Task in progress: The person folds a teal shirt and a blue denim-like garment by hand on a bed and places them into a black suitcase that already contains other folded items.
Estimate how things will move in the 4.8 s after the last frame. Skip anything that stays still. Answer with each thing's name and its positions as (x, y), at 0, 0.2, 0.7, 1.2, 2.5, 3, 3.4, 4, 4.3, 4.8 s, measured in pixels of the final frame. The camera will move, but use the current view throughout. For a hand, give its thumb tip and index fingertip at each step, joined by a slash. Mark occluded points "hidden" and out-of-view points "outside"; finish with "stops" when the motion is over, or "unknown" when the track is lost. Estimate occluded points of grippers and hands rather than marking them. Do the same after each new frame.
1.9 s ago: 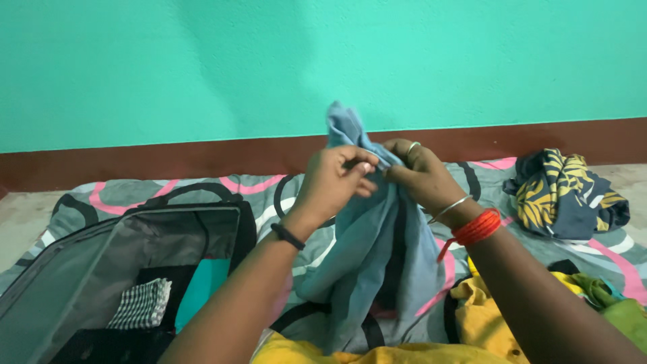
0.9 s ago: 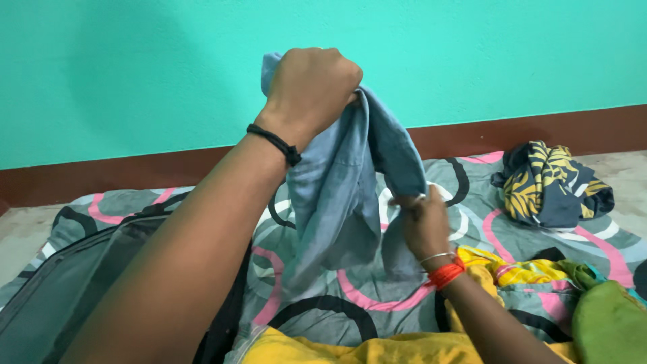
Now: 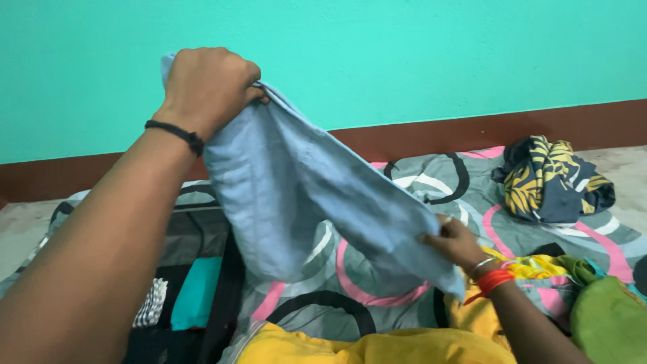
light blue denim jacket: (298, 180) (281, 175) (275, 178) (270, 177) (348, 211) (338, 230) (336, 230) (332, 236) (335, 230) (336, 229)
left hand: (265, 96)/(245, 87) (259, 79)/(237, 71) (235, 62)/(222, 47) (225, 58)/(212, 47) (312, 143)/(310, 138) (315, 269)/(293, 250) (310, 280)/(293, 287) (314, 278)/(306, 256) (320, 276)/(311, 258) (320, 254)/(315, 234)
right hand: (421, 242)/(421, 232) (371, 294)/(373, 278) (325, 290)/(335, 269) (307, 315)/(311, 299) (529, 199)/(538, 198) (364, 268)/(374, 262) (353, 280)/(365, 280) (343, 290)/(346, 264) (326, 275)/(331, 255) (328, 254)/(329, 235)

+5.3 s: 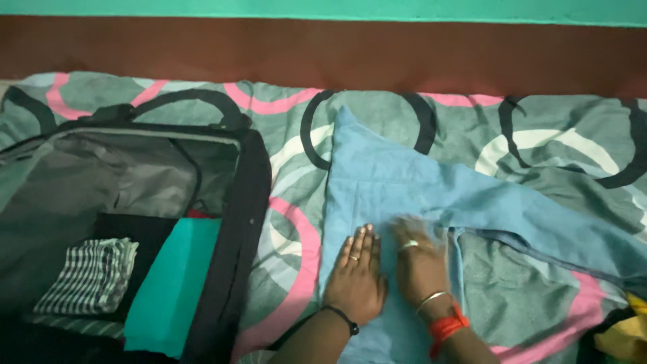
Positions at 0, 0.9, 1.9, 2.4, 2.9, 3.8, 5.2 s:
light blue denim jacket: (406, 227) (413, 220) (424, 228) (409, 230) (407, 235) (406, 244) (396, 241)
left hand: (385, 277)/(374, 239) (374, 220)/(364, 184) (362, 196)/(344, 171) (413, 268)/(390, 229) (416, 278)/(394, 238) (343, 220)/(373, 229) (443, 189)/(432, 200)
right hand: (389, 255)/(388, 227) (376, 199)/(377, 171) (443, 188)/(470, 170) (551, 222)/(551, 217) outside/(621, 247) (477, 219)/(477, 217) (402, 328)/(388, 320)

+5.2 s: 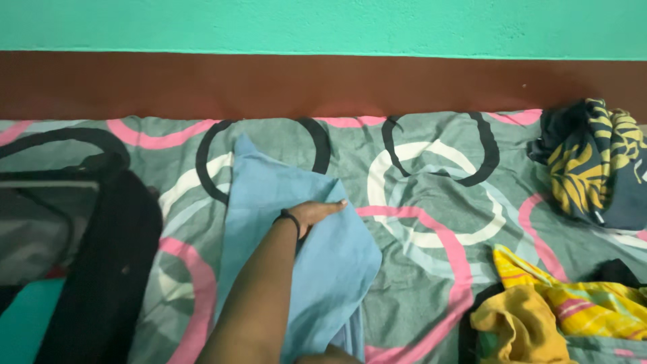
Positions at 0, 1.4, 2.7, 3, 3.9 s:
light blue denim jacket: (301, 258) (289, 281) (291, 282) (287, 281) (296, 265)
left hand: (344, 204)/(339, 216) (249, 335)/(247, 322) (250, 359)/(237, 344) (275, 339)/(268, 316) (297, 309)/(298, 289)
right hand: (302, 344)/(291, 339) (264, 361)/(259, 358) (293, 347)/(308, 342) (318, 294)/(323, 290) (302, 208)/(308, 179)

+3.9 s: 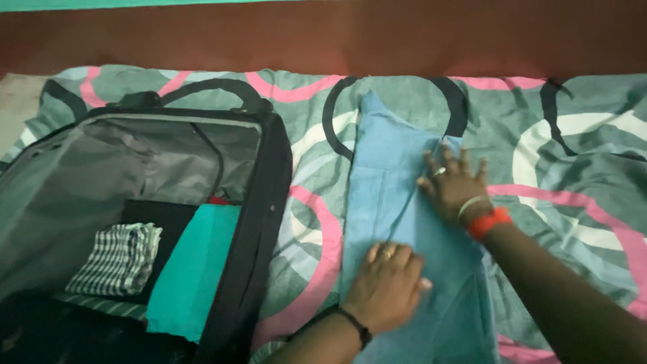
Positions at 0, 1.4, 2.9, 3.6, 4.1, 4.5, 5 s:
light blue denim jacket: (417, 243) (413, 220) (416, 276) (421, 280) (423, 281) stops
left hand: (426, 289)/(421, 267) (417, 276)/(412, 232) (370, 244)/(371, 242) (368, 254)/(368, 244) (368, 238)/(367, 243) (369, 235)/(353, 235) (371, 239)/(354, 207)
right hand: (421, 182)/(429, 151) (390, 128)/(413, 111) (474, 232)/(481, 229) (480, 232)/(468, 231) (499, 214)/(489, 221) (500, 208)/(503, 210) (483, 214)/(501, 193)

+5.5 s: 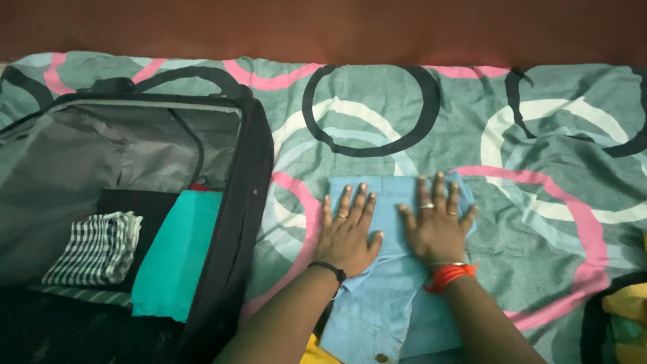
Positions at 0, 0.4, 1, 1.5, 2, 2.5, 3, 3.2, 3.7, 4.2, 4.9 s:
light blue denim jacket: (396, 263) (399, 262) (396, 262) (392, 260) (390, 262) (392, 276) (397, 208) (396, 202) (400, 202) (420, 280) (409, 276)
left hand: (380, 236)/(371, 195) (379, 231)/(369, 195) (382, 236)/(366, 193) (366, 235)/(366, 202) (351, 248)/(360, 226) (314, 303)/(339, 263) (339, 207)/(321, 217) (344, 196)/(319, 200) (357, 182)/(345, 190) (383, 264)/(340, 223) (373, 234)/(362, 215)
right hand: (401, 206)/(424, 176) (464, 182)/(468, 190) (455, 204)/(482, 179) (380, 220)/(387, 187) (430, 246)/(433, 211) (461, 307)/(408, 280) (438, 209)/(449, 221) (436, 202)/(452, 213) (450, 186)/(455, 196) (474, 270)/(498, 247) (430, 256)/(446, 231)

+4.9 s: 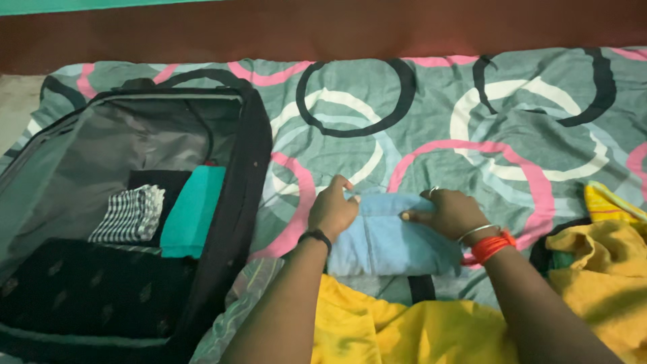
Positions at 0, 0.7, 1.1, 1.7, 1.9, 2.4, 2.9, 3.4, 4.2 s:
light blue denim jacket: (390, 235) (394, 239) (396, 240) (396, 233) (409, 174) (405, 210) (398, 212) (404, 214) (399, 215)
left hand: (358, 200)/(350, 185) (384, 196)/(374, 196) (374, 195)/(359, 205) (361, 222)/(361, 187) (362, 183)/(366, 166) (371, 208)/(374, 203) (388, 210)/(376, 181) (393, 213)/(381, 182) (365, 197)/(356, 205)
right hand: (406, 216)/(422, 197) (403, 211)/(415, 202) (424, 196)/(430, 194) (439, 226)/(444, 194) (456, 187)/(463, 163) (427, 199)/(431, 198) (449, 176)/(452, 175) (470, 181)/(470, 187) (431, 197)/(427, 206)

